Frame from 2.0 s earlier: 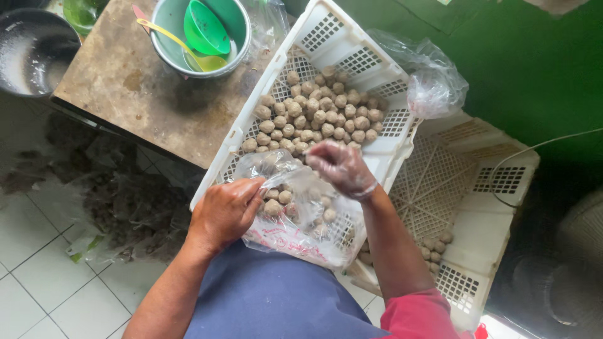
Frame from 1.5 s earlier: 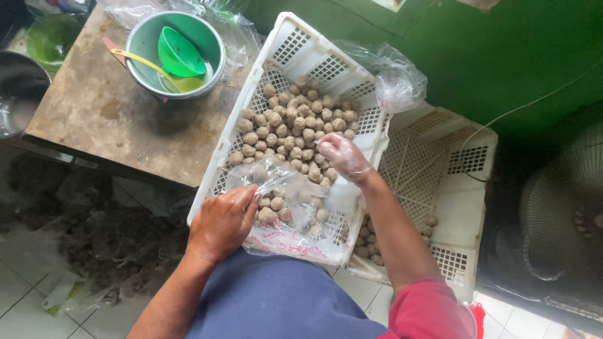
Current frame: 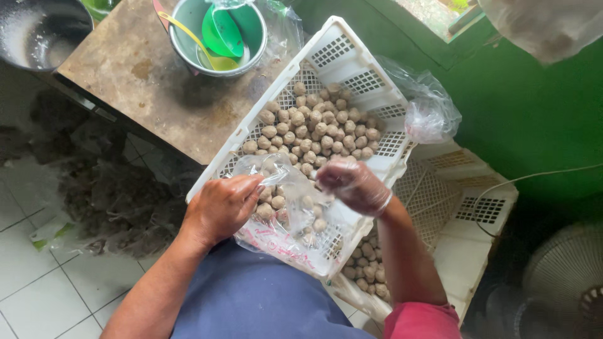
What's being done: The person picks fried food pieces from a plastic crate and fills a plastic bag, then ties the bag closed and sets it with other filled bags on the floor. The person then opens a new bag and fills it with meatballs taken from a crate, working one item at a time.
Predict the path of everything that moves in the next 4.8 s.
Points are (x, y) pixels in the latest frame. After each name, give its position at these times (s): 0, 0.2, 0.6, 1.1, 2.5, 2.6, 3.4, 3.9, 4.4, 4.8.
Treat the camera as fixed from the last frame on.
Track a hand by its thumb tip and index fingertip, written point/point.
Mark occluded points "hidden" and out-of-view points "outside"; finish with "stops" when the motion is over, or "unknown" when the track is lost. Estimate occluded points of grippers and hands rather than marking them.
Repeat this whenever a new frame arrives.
right hand: (319, 180)/(318, 176) (321, 138)/(317, 130) (325, 160)/(325, 153) (317, 173)/(314, 164) (323, 152)/(320, 144) (325, 152)/(323, 145) (300, 221)/(296, 202) (330, 166)/(326, 159) (312, 209)/(306, 196) (329, 141)/(328, 134)

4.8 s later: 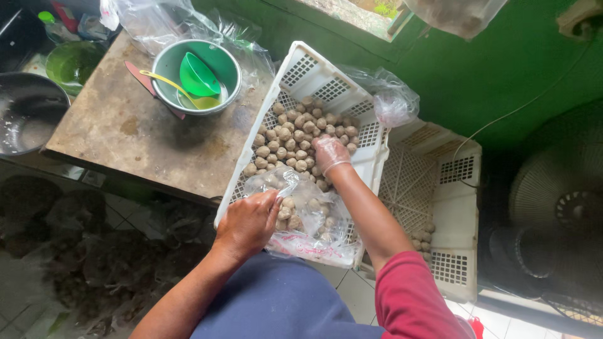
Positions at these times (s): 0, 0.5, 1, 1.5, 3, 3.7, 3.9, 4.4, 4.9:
right hand: (315, 147)/(312, 142) (307, 228)/(297, 213) (323, 166)/(319, 163) (328, 214)/(316, 205) (340, 185)/(340, 189) (328, 174)/(322, 166) (331, 170)/(328, 161) (321, 159)/(317, 154) (339, 162)/(336, 157)

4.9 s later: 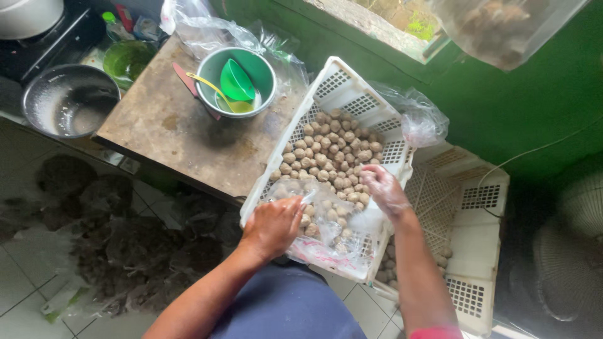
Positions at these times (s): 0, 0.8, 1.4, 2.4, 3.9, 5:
left hand: (303, 207)/(301, 199) (306, 209)/(298, 212) (300, 208)/(300, 202) (298, 206)/(295, 200) (299, 205)/(297, 198) (303, 216)/(293, 219)
right hand: (361, 175)/(359, 170) (367, 195)/(367, 195) (346, 219)/(347, 209) (331, 196)/(329, 193) (327, 166)/(328, 159) (323, 185)/(315, 174)

